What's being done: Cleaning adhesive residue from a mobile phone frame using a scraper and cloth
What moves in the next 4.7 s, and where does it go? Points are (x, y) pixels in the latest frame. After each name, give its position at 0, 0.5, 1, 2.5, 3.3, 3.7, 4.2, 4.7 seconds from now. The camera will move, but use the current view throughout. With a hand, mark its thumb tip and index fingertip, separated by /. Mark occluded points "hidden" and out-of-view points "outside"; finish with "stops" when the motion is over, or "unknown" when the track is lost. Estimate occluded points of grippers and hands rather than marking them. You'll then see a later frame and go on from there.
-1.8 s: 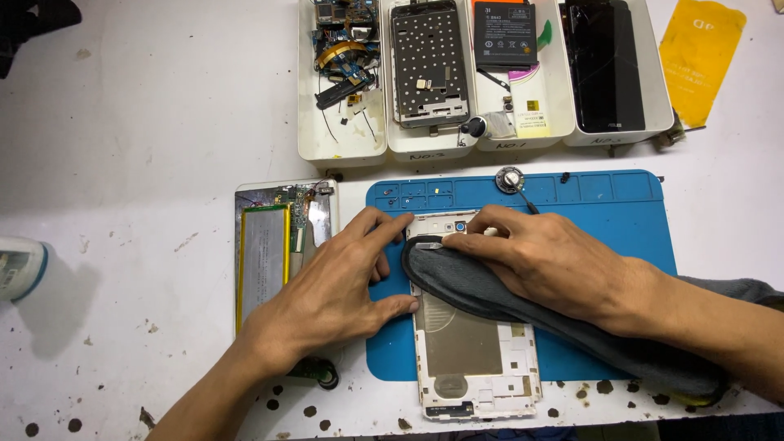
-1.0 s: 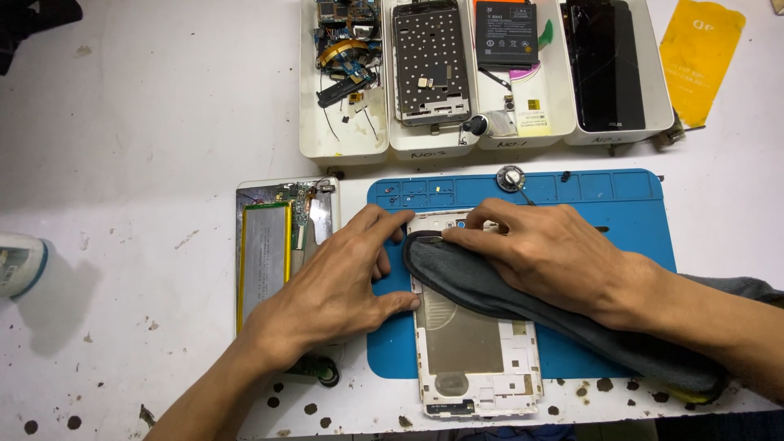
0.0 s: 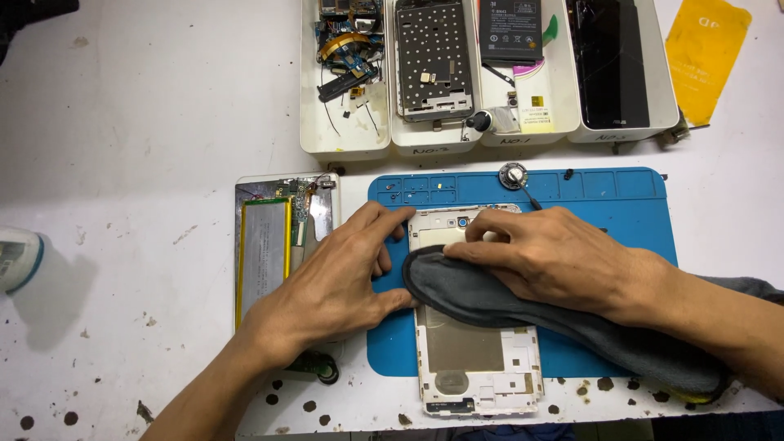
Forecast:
gray and yellow microfiber cloth: (582, 330) (580, 327) (583, 329) (607, 351) (608, 351) (602, 350) stops
thin metal scraper: hidden hidden (495, 228) (520, 229) (515, 233) (517, 230) (517, 225) (511, 227)
left hand: (416, 298)/(419, 210) (417, 297)/(418, 210) (417, 303)/(420, 211) (405, 285)/(418, 225) (414, 303)/(415, 216) (414, 312)/(415, 215) stops
right hand: (494, 259)/(447, 247) (497, 262)/(447, 251) (481, 252)/(449, 242) (440, 251)/(452, 241) stops

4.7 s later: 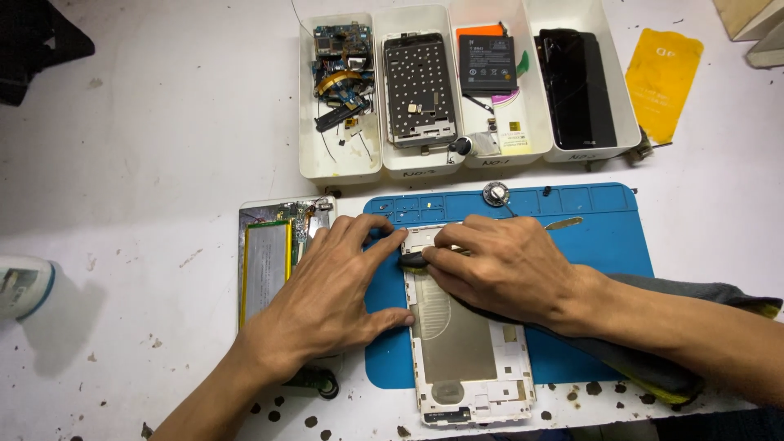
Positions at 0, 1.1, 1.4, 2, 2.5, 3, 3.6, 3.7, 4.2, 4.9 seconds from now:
gray and yellow microfiber cloth: (588, 347) (569, 336) (561, 329) (561, 320) (572, 317) (582, 316) (584, 331) (584, 330) (571, 330) (571, 347)
thin metal scraper: (495, 240) (495, 234) (502, 226) (513, 225) (516, 220) (524, 217) (519, 216) (518, 218) (504, 229) (503, 238)
left hand: (411, 324)/(407, 233) (410, 325)/(408, 233) (410, 324)/(407, 233) (408, 257)/(411, 239) (420, 246)/(421, 237) (425, 246)/(426, 242) (432, 237)/(425, 226) (432, 239)/(421, 230) (405, 245)/(409, 236) (415, 325)/(405, 236)
right hand: (431, 261)/(436, 258) (429, 260)/(432, 255) (436, 248)/(432, 239) (442, 251)/(440, 234) (459, 242)/(444, 233) (477, 239)/(461, 242) (442, 270)/(427, 217) (443, 256)/(432, 231) (435, 261)/(429, 242) (423, 264)/(424, 252)

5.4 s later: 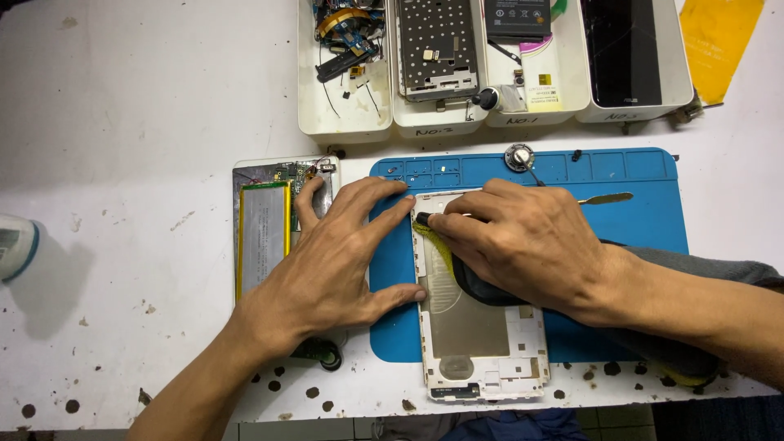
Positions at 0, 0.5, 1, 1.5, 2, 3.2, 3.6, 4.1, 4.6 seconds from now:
gray and yellow microfiber cloth: (600, 331) (599, 329) (594, 321) (587, 314) (589, 318) (587, 314) stops
thin metal scraper: (529, 209) (528, 195) (522, 183) (522, 181) (521, 186) (516, 192) (514, 193) stops
right hand: (438, 230)/(439, 220) (438, 221)/(435, 221) (448, 222)/(430, 224) (452, 218)/(432, 216) (447, 227)/(433, 225) (445, 244)/(424, 235) (448, 244)/(424, 235) (442, 245)/(424, 238) (453, 241)/(423, 239)

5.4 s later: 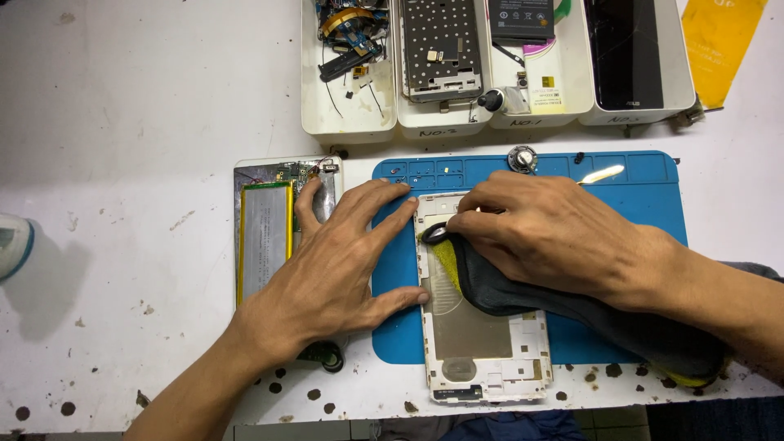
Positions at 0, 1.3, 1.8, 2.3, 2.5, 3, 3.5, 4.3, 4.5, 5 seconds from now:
gray and yellow microfiber cloth: (586, 311) (588, 312) (589, 312) (585, 310) (585, 315) (584, 309) (583, 309) (589, 314) (591, 320) (606, 328)
left hand: (423, 300)/(416, 203) (423, 300)/(416, 203) (423, 300)/(417, 203) (424, 300)/(417, 205) (425, 299)/(416, 204) (424, 299)/(412, 204) (426, 300)/(411, 202) (399, 249)/(419, 246) (401, 249)/(416, 244) (403, 269)/(429, 258)
right hand: (469, 234)/(454, 226) (469, 230)/(441, 225) (468, 233)/(438, 225) (469, 232)/(440, 224) (464, 226)/(440, 216) (471, 239)/(451, 230) (462, 211)/(444, 200) (476, 226)/(469, 221) (472, 235)/(464, 228) (467, 236)/(437, 221)

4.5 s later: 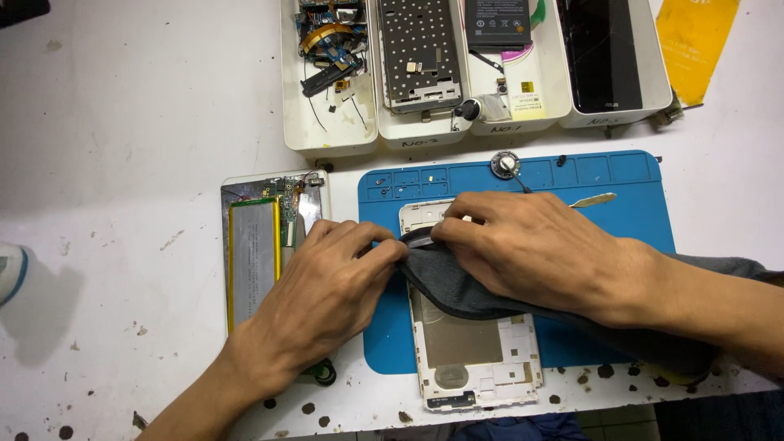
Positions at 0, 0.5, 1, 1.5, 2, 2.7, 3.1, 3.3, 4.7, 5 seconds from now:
gray and yellow microfiber cloth: (576, 323) (591, 331) (577, 323) (589, 340) (584, 328) (572, 321) (571, 318) (569, 315) (578, 329) (584, 332)
thin metal scraper: (512, 219) (511, 216) (513, 199) (520, 232) (515, 218) (506, 225) (506, 221) (503, 223) (507, 221) (515, 214)
left hand: (387, 260)/(401, 254) (390, 279)/(415, 268) (404, 288)/(396, 215) (411, 306)/(402, 223) (415, 317)/(403, 224) (417, 318)/(402, 222) (419, 317)/(402, 220) (417, 317)/(403, 222) (420, 317)/(404, 214) (418, 318)/(404, 215)
right hand: (457, 243)/(449, 236) (453, 243)/(422, 230) (446, 229)/(425, 214) (455, 266)/(436, 260) (466, 245)/(428, 238) (466, 249)/(424, 237) (459, 247)/(424, 232) (462, 256)/(423, 244) (456, 237)/(426, 224) (444, 226)/(426, 217)

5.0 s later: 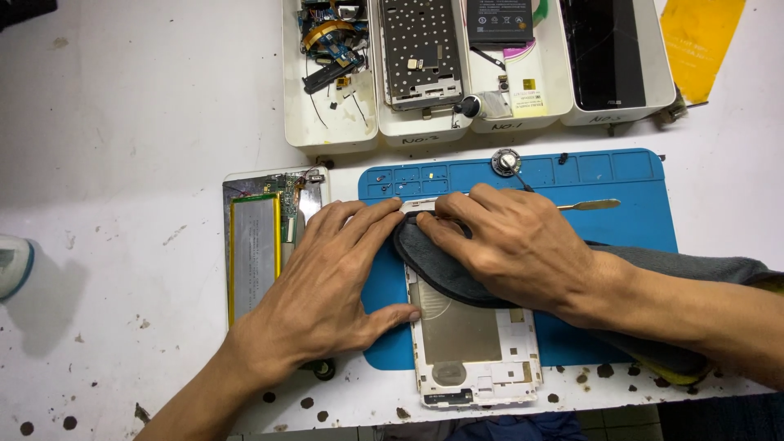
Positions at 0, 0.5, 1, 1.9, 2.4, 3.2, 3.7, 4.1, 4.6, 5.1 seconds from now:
gray and yellow microfiber cloth: (582, 331) (578, 330) (574, 326) (575, 316) (569, 311) (681, 296) (683, 283) (688, 286) (667, 306) (626, 295)
thin metal scraper: (514, 212) (516, 212) (507, 218) (516, 225) (504, 218) (716, 197) (750, 167) (766, 190) (618, 198) (575, 189)
left hand: (417, 315)/(403, 211) (418, 315)/(402, 213) (417, 314)/(401, 214) (412, 315)/(401, 212) (410, 314)/(400, 215) (388, 250)/(359, 250) (396, 266)/(413, 259) (378, 231)/(369, 208) (514, 293)/(494, 235) (435, 273)/(431, 252)
right hand: (443, 223)/(425, 214) (445, 231)/(423, 222) (452, 233)/(421, 225) (475, 279)/(440, 270) (461, 252)/(425, 240) (661, 265)/(625, 222) (696, 248)/(637, 182) (695, 236)/(638, 207) (563, 248)/(545, 216) (524, 243)/(485, 194)

